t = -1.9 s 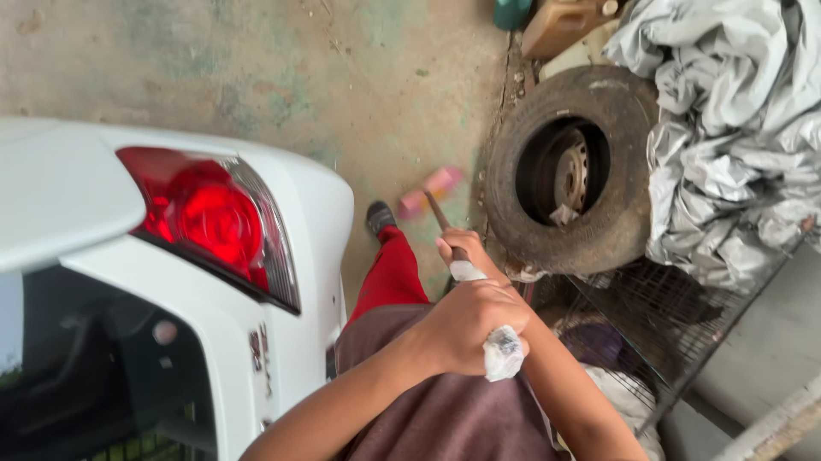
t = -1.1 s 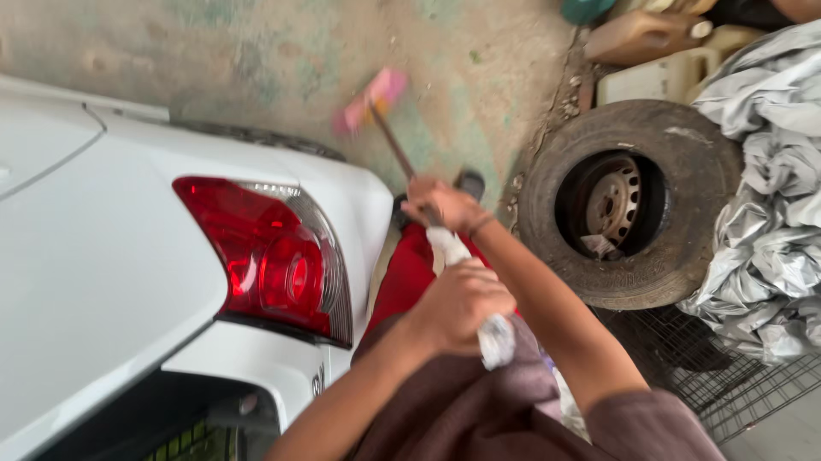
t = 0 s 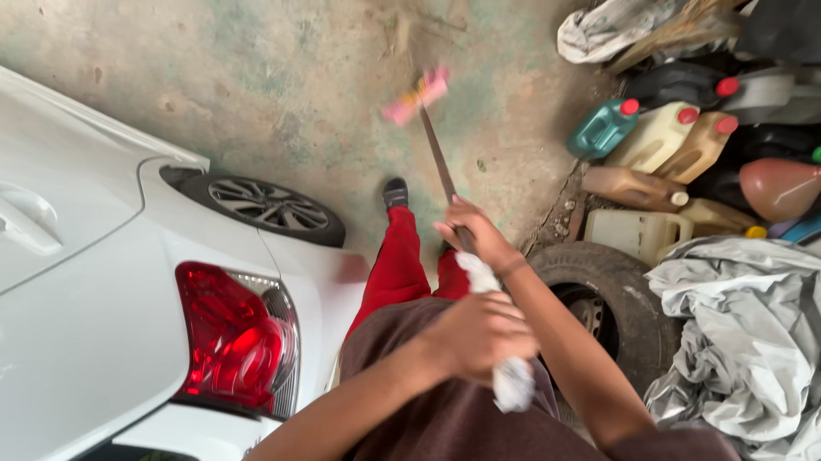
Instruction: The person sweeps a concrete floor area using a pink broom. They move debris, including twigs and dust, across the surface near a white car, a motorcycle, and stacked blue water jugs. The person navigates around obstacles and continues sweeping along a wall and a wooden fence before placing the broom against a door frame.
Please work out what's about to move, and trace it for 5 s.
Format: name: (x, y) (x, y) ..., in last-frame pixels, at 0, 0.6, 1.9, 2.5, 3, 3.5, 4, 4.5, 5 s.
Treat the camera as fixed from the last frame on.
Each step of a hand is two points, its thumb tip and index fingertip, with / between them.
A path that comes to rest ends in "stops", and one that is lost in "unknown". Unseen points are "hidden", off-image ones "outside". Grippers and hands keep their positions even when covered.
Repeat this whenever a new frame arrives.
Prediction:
pink broom: (445, 179) (469, 134) outside outside outside outside outside outside outside
left hand: (521, 372)/(511, 355) (508, 300)/(510, 289) outside outside outside outside outside outside outside
right hand: (439, 222)/(460, 227) (457, 178)/(471, 189) (489, 1)/(517, 10) outside outside outside outside outside outside

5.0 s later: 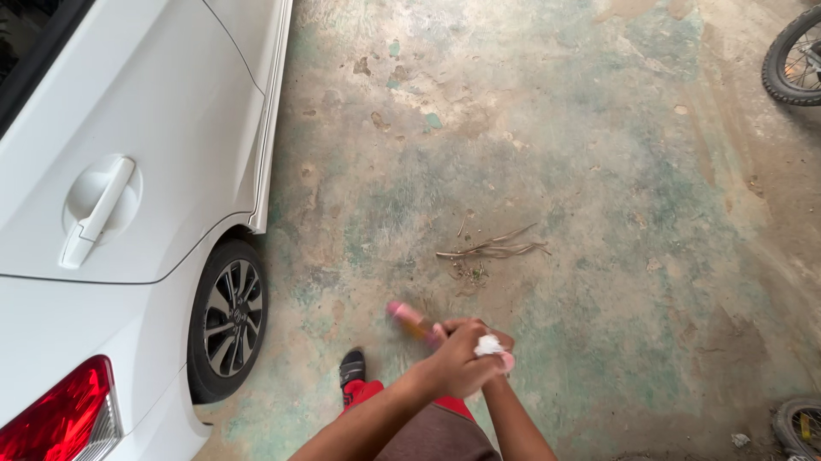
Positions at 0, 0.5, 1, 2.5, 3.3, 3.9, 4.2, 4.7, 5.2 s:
pink broom: (430, 333) (426, 330) (454, 302) (548, 304) (528, 276) (409, 232) (430, 210) (493, 207) (573, 206)
left hand: (507, 365)/(493, 370) (514, 387)/(485, 389) (495, 387)/(478, 386) (582, 415)/(572, 407) (590, 387)/(582, 376) (519, 242)/(512, 264) (449, 290)/(452, 282) (529, 285)/(513, 282) (577, 232)/(567, 230)
right hand: (437, 332)/(446, 331) (440, 339)/(450, 334) (447, 324)/(457, 315) (516, 329)/(519, 339) (507, 307)/(521, 314) (435, 257)/(447, 266) (426, 246)/(437, 255) (474, 250)/(488, 253) (532, 231)/(533, 240)

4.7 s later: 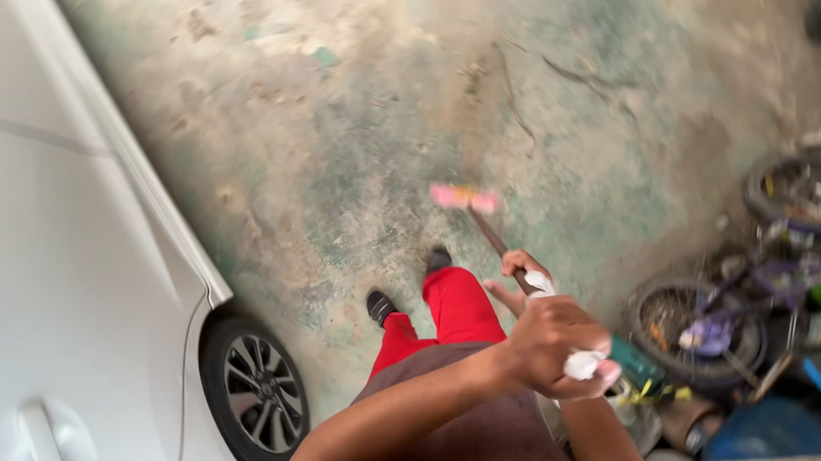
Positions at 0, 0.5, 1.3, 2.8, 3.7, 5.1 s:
pink broom: (494, 239) (563, 166) (667, 223) outside outside outside
left hand: (602, 370)/(576, 362) (608, 244)/(593, 242) (725, 189)/(716, 185) outside outside outside
right hand: (488, 281)/(506, 281) (521, 197)/(528, 209) (587, 223)/(598, 236) outside outside (787, 25)/(798, 33)

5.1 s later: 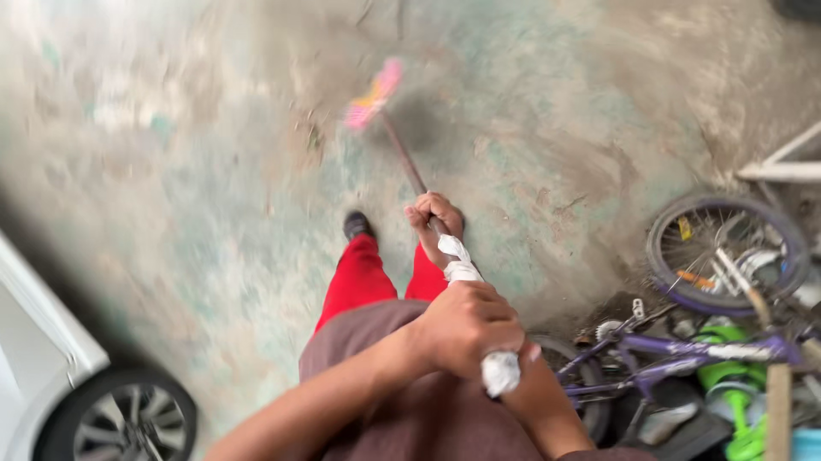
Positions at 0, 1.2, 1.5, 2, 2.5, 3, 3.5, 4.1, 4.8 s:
pink broom: (412, 173) (134, 276) (160, 121) (54, 14) outside outside outside outside outside
left hand: (527, 364)/(504, 349) (87, 312)/(87, 314) (187, 217)/(176, 209) outside (155, 1)/outside outside outside outside outside
right hand: (409, 216)/(425, 225) (221, 259)/(231, 254) (226, 155)/(235, 151) (150, 83)/(145, 69) outside (297, 26)/(309, 29) outside outside outside

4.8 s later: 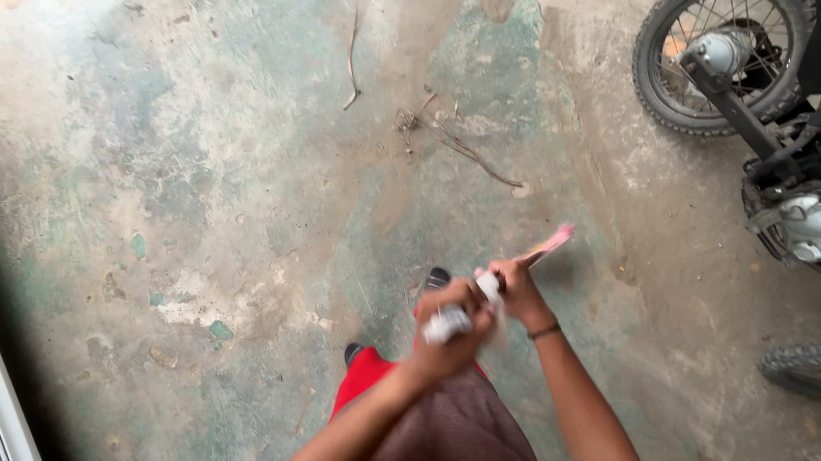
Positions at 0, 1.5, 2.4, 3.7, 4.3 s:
pink broom: (526, 260) (342, 200) (359, 130) outside (316, 25)
left hand: (488, 313)/(467, 323) (388, 342)/(389, 335) (407, 233)/(408, 224) outside (343, 45)/(330, 55)
right hand: (474, 276)/(492, 280) (367, 246)/(375, 236) (383, 171)/(394, 169) (369, 17)/(385, 11) (351, 81)/(363, 76)

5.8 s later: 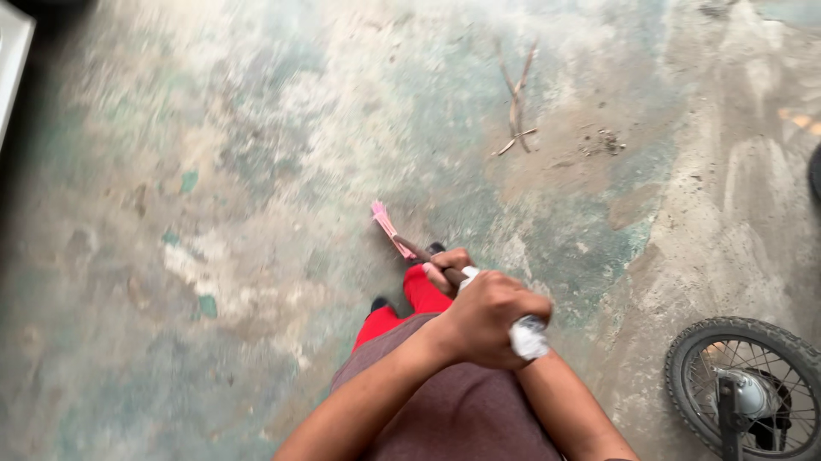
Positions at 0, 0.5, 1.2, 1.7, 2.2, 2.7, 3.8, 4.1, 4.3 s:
pink broom: (416, 251) (589, 132) (582, 111) (794, 28) (750, 31) outside outside outside outside
left hand: (538, 335)/(530, 323) (550, 230)/(543, 222) (677, 52)/(672, 30) (765, 96)/(772, 77) outside outside outside outside outside
right hand: (434, 263)/(443, 260) (528, 175)/(543, 181) (539, 148)/(534, 146) (697, 74)/(707, 82) (669, 64)/(674, 78) outside/(785, 3) outside (765, 22)/(760, 32) (746, 61)/(739, 68)

